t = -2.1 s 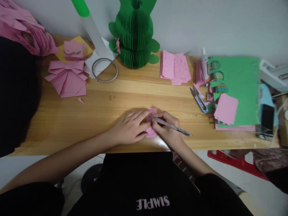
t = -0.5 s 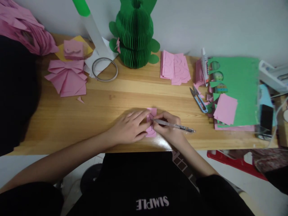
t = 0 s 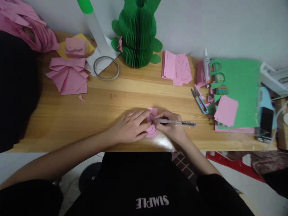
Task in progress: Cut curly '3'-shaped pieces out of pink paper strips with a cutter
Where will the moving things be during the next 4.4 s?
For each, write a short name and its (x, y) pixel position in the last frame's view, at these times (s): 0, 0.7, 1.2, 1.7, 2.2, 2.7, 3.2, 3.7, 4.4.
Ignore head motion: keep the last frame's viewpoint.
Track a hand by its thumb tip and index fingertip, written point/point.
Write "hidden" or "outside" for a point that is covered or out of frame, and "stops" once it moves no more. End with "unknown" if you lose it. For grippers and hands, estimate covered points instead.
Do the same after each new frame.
clear gel pen: (176, 122) (171, 118) (182, 119) (167, 156) (179, 146) (175, 141) (172, 136) (174, 135) (178, 140)
left hand: (147, 131)/(148, 125) (147, 131)/(149, 125) (146, 131)/(151, 123) (148, 131)/(150, 123) (148, 132)/(152, 121) (148, 132)/(151, 122) (149, 133)/(152, 121) (149, 133)/(151, 121) (149, 132)/(150, 123)
right hand: (154, 122)/(154, 121) (151, 122)/(150, 119) (160, 116)/(159, 115) (155, 138)/(152, 132) (159, 131)/(155, 130) (154, 130)/(153, 129) (151, 128)/(147, 125) (153, 128)/(150, 126) (157, 133)/(155, 133)

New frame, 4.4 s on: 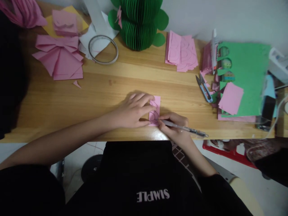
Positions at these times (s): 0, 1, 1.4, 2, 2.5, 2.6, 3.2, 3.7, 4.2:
clear gel pen: (183, 128) (176, 126) (176, 127) (181, 127) (181, 127) (181, 127) (182, 128) (182, 126) (175, 144)
right hand: (160, 121)/(158, 122) (153, 123)/(151, 125) (153, 123)/(151, 124) (158, 122)/(155, 122) (161, 120)/(158, 120) (160, 118)/(156, 119) (159, 120)/(157, 122) (157, 121)/(156, 120) (159, 128)/(156, 122)

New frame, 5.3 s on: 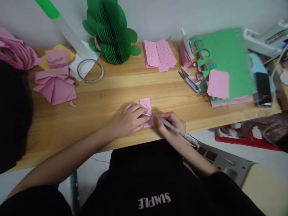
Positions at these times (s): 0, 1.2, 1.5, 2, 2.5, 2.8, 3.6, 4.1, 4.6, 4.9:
clear gel pen: (177, 131) (173, 121) (173, 116) (174, 117) (176, 122) (178, 124) (177, 127) (176, 128) (172, 130) (169, 130)
right hand: (158, 120)/(158, 118) (152, 117)/(152, 116) (151, 116)/(150, 114) (152, 116)/(151, 115) (154, 119)/(154, 118) (154, 120)/(155, 120) (156, 124)/(155, 124) (155, 126)/(152, 126) (151, 128)/(149, 128) (149, 129)/(147, 128)

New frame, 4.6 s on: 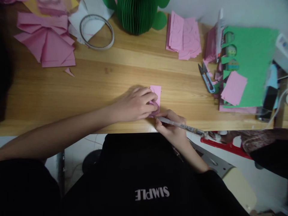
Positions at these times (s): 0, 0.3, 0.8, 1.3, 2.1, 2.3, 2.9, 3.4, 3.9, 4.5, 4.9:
clear gel pen: (180, 125) (176, 125) (175, 125) (177, 125) (183, 124) (186, 123) (188, 120) (183, 134) (172, 141) (175, 156) (174, 151)
pink curly 3-shaped template: (155, 104) (155, 104) (155, 104) (155, 104) (155, 104) (155, 103) (154, 104) (154, 104) (136, 102) (133, 106) (134, 100)
pink paper strip with traced outlines: (155, 101) (155, 101) (155, 101) (155, 101) (155, 101) (155, 101) (155, 101) (155, 101) (154, 102) (152, 118) (153, 120)
left hand: (153, 111)/(152, 110) (151, 109)/(151, 110) (151, 109)/(151, 110) (152, 109)/(151, 110) (153, 111)/(153, 110) (153, 111)/(154, 110) (152, 110)/(155, 110) (154, 110)/(152, 110) (136, 111)/(137, 109) (127, 123)/(134, 119) (148, 136)/(148, 128)
right hand: (157, 119)/(155, 118) (155, 120)/(153, 118) (154, 119)/(152, 118) (155, 120)/(153, 118) (159, 119)/(157, 118) (161, 118)/(159, 117) (163, 114)/(163, 114) (166, 116)/(163, 112) (163, 122)/(159, 118) (159, 136)/(159, 135) (166, 136)/(164, 133)

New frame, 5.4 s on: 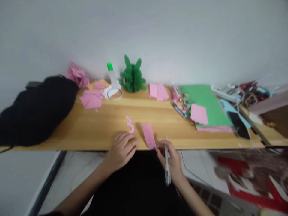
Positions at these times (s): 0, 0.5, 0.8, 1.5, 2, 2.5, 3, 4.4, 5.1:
clear gel pen: (167, 161) (170, 94) (169, 93) (202, 121) (208, 120) (166, 131) (170, 136) (186, 142) (188, 142)
pink paper strip with traced outlines: (149, 136) (159, 86) (161, 91) stops
blank pink paper sheet: (199, 114) (199, 114) (199, 114) (199, 113) (202, 110) (146, 120) (142, 122) (151, 136) (151, 137)
left hand: (135, 143)/(137, 141) (130, 128)/(132, 128) (129, 130)/(131, 130) (130, 128)/(132, 128) (129, 129)/(132, 129) (138, 119)/(142, 117) (151, 122)/(147, 113) (155, 132)/(157, 123) (155, 133)/(160, 123)
right hand: (159, 147)/(159, 145) (160, 88)/(165, 88) (161, 90)/(165, 90) (192, 114)/(207, 112) (210, 115)/(218, 115) (152, 121)/(161, 118) (158, 120)/(165, 117) (157, 125)/(171, 120) (157, 127)/(173, 120)

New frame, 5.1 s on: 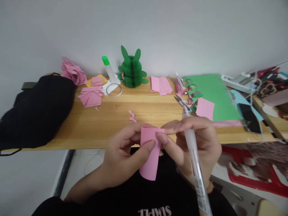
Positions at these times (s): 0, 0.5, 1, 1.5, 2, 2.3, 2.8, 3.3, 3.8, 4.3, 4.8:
clear gel pen: (195, 159) (194, 158) (194, 158) (197, 157) (195, 156) (195, 156) (188, 153) (186, 151) (187, 144) (196, 140) (195, 135)
blank pink paper sheet: (151, 153) (151, 154) (152, 154) (152, 157) (152, 152) (151, 153) (150, 164) (147, 158) (147, 151) (153, 139) (154, 134)
left hand: (156, 143)/(162, 134) (157, 143)/(159, 134) (149, 129)/(147, 133) (149, 128)/(143, 133) (152, 130)/(151, 138) (152, 131)/(151, 138) (152, 134)/(148, 144) (147, 124)/(146, 132) (160, 135)/(156, 135) (156, 133)/(152, 138) (154, 129)/(150, 137)
right hand: (159, 137)/(177, 131) (158, 137)/(176, 131) (159, 135)/(175, 130) (158, 134)/(176, 131) (160, 132)/(176, 128) (160, 132)/(175, 129) (156, 138)/(168, 129) (157, 135)/(168, 130) (160, 129)/(173, 124) (168, 120)/(180, 118) (168, 118)/(182, 115)

